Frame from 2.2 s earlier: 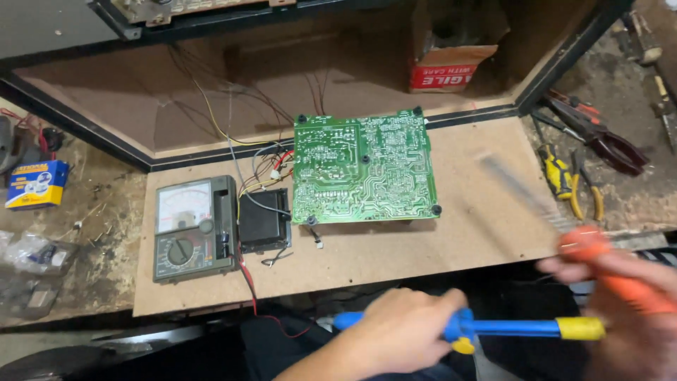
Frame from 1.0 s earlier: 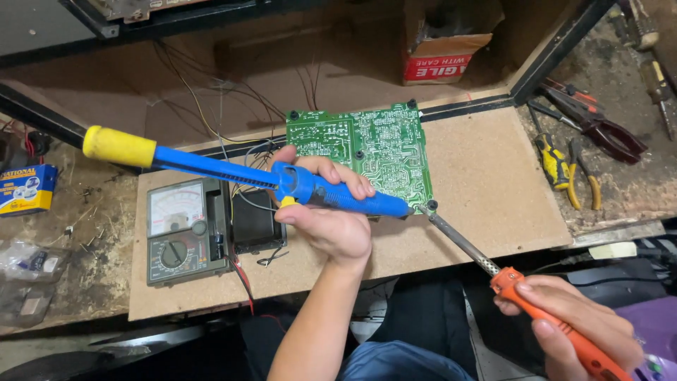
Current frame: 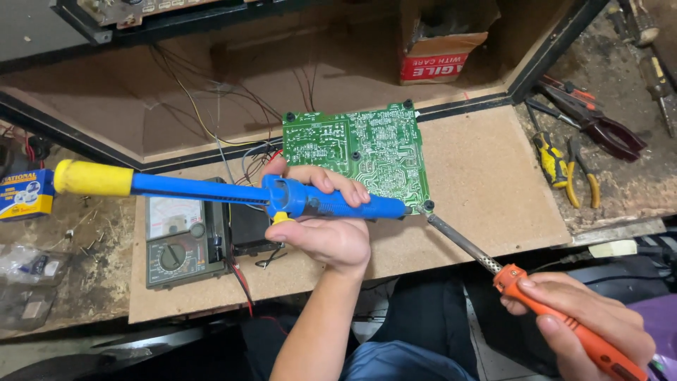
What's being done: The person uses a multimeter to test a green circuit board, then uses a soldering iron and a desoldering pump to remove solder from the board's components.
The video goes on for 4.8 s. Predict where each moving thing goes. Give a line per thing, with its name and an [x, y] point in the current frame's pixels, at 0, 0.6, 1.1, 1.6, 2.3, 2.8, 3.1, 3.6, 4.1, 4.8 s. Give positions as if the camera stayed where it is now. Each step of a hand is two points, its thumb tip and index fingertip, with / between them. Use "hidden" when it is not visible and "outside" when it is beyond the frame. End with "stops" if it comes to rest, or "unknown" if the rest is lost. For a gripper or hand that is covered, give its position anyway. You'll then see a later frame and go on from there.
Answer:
blue and yellow desoldering pump: [267, 195] [277, 189] [277, 199] [473, 331] [498, 344] [383, 227] [403, 199] [401, 199] [313, 119] [322, 111]
orange-handled soldering iron: [514, 284] [512, 283] [514, 284] [631, 229] [594, 270] [529, 297] [529, 292] [540, 294] [508, 273] [500, 272]
left hand: [272, 236]/[289, 162] [279, 229]/[297, 159] [295, 230]/[312, 170] [473, 347]/[466, 311] [508, 366]/[504, 333] [397, 232]/[376, 216] [415, 205]/[394, 193] [395, 219]/[382, 197] [330, 144]/[329, 105] [322, 135]/[322, 92]
right hand: [540, 313]/[525, 281] [536, 311]/[522, 277] [541, 308]/[523, 275] [669, 255]/[652, 233] [623, 317]/[591, 289] [552, 331]/[526, 301] [554, 332]/[536, 297] [547, 313]/[524, 299] [513, 302]/[511, 279] [493, 304]/[492, 285]

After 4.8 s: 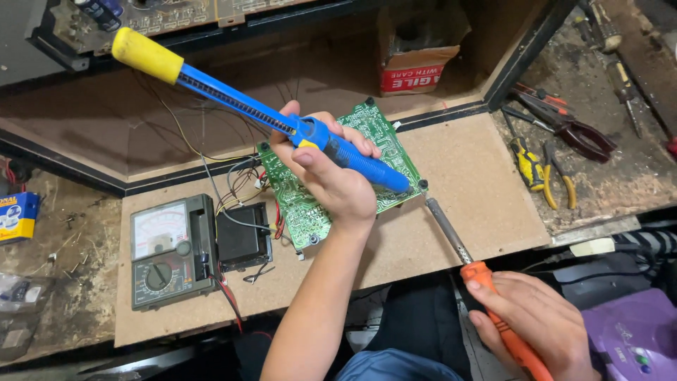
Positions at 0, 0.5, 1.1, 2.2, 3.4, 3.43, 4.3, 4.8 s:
blue and yellow desoldering pump: [296, 129] [298, 130] [304, 124] [307, 109] [312, 107] [312, 107] [299, 119] [491, 331]
orange-handled soldering iron: [478, 278] [487, 277] [484, 273] [511, 251] [520, 236] [520, 236] [545, 242] [614, 220]
left hand: [297, 153]/[297, 110] [296, 154]/[297, 111] [304, 147]/[302, 106] [304, 132]/[309, 92] [308, 129]/[318, 91] [309, 129]/[318, 91] [305, 138]/[315, 102] [478, 354]/[483, 322]
right hand: [473, 310]/[471, 291] [484, 312]/[483, 289] [476, 307]/[475, 280] [517, 277]/[522, 237] [534, 239]/[538, 220] [534, 238]/[539, 219] [564, 245]/[566, 230] [667, 264]/[643, 223]

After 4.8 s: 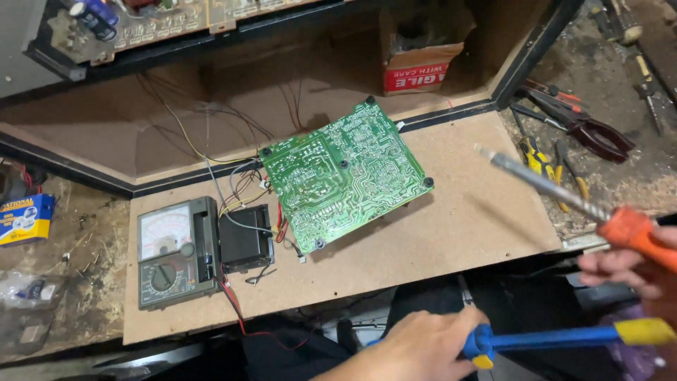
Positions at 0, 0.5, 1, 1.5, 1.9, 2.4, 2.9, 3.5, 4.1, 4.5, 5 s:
blue and yellow desoldering pump: [492, 342] [444, 361] [407, 323] [287, 295] [192, 206] [230, 168] [244, 138] [243, 134] [244, 134] [257, 134] [274, 149]
orange-handled soldering iron: [626, 228] [564, 299] [521, 203] [439, 229] [531, 211] [517, 215] [503, 217] stops
green circuit board: [345, 174] [345, 174] [345, 174] [334, 192] stops
left hand: [478, 365]/[484, 332] [556, 361]/[550, 350] [436, 336]/[421, 318] [330, 296]/[310, 278] [191, 251]/[218, 167] [224, 208]/[251, 135] [232, 172]/[262, 110] [232, 167]/[263, 107] [233, 168]/[265, 108] [249, 170]/[277, 108] [280, 196]/[292, 123]
right hand: outside/[658, 231] [562, 341]/[539, 318] [521, 243]/[524, 213] [437, 281]/[444, 242] [566, 234]/[557, 201] [545, 222]/[535, 198] [525, 222]/[520, 201] stops

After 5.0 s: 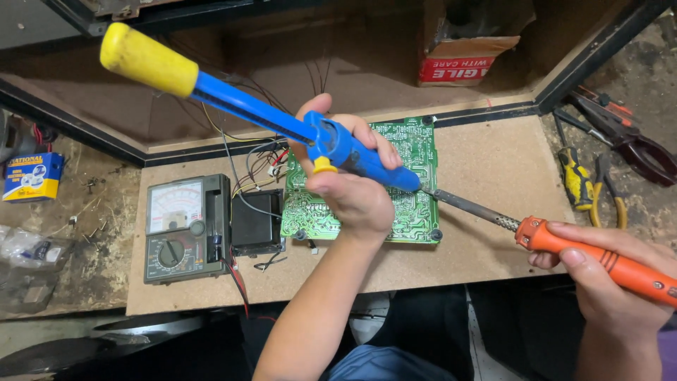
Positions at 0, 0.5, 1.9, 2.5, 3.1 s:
blue and yellow desoldering pump: [309, 134] [272, 158] [420, 242] [261, 138] [251, 140]
orange-handled soldering iron: [540, 236] [555, 242] [587, 230] [552, 225] [557, 219]
left hand: [314, 190]/[329, 106] [281, 206]/[311, 132] [403, 286]/[436, 242] [240, 174]/[290, 109] [233, 178]/[282, 112]
right hand: [566, 240]/[564, 219] [588, 252]/[583, 226] [636, 252]/[610, 215] [585, 234]/[574, 210] [595, 228]/[579, 207]

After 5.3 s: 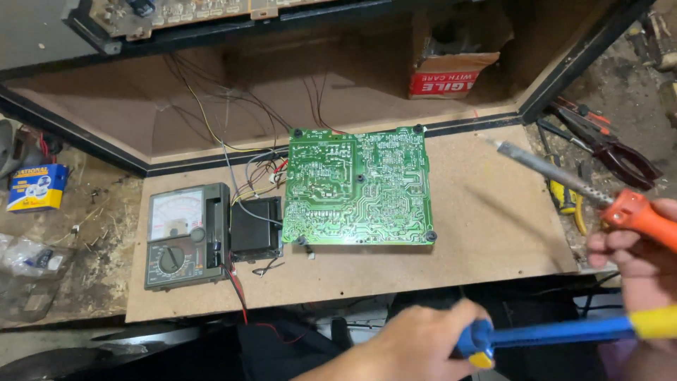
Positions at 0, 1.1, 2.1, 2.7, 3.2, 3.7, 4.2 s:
blue and yellow desoldering pump: [489, 339] [249, 214] [247, 177] [274, 128] [287, 124] [302, 125] [311, 150]
orange-handled soldering iron: [630, 212] outside [578, 235] [556, 230] [545, 232] [537, 242] [540, 242]
left hand: [483, 365]/[483, 323] [206, 221]/[257, 189] [250, 186]/[271, 151] [276, 158]/[293, 102] [290, 152]/[305, 102] [311, 153]/[320, 106] [344, 169]/[347, 136]
right hand: [670, 240]/[654, 207] [675, 308]/outside [606, 271]/[612, 234] [599, 242]/[579, 221] [577, 232]/[568, 220] [555, 255]/[554, 231] [558, 248]/[560, 231]

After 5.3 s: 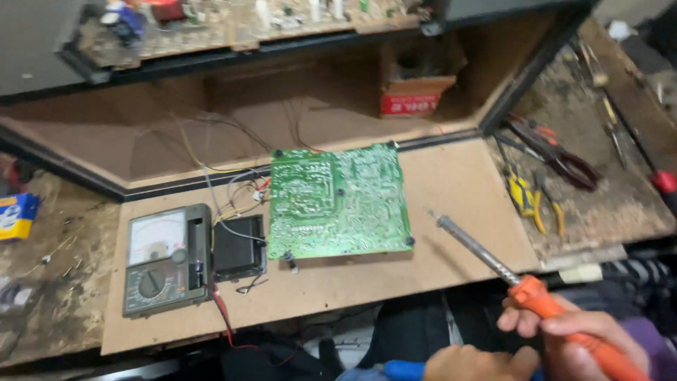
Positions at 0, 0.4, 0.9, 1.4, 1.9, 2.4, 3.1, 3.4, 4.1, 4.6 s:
blue and yellow desoldering pump: [418, 371] [501, 344] [300, 239] [200, 222] [235, 214] [238, 212] stops
orange-handled soldering iron: [531, 295] outside [507, 271] [515, 235] [504, 224] [504, 222] [497, 205] [495, 203] [495, 203] [500, 215]
left hand: [533, 377]/[519, 370] [495, 369]/[489, 334] [240, 202]/[265, 208] [200, 240]/[225, 194] [235, 247]/[254, 186] [239, 243]/[255, 184] [248, 245]/[265, 190] [246, 243]/[263, 189] [248, 240]/[266, 187] [242, 242]/[260, 189]
right hand: [587, 353]/[567, 332] outside [502, 316]/[508, 297] [553, 244]/[533, 228] [540, 223]/[518, 217] [539, 216]/[517, 212] [524, 199]/[503, 192] [525, 199]/[502, 190] [523, 199]/[501, 189] [529, 210]/[507, 201]

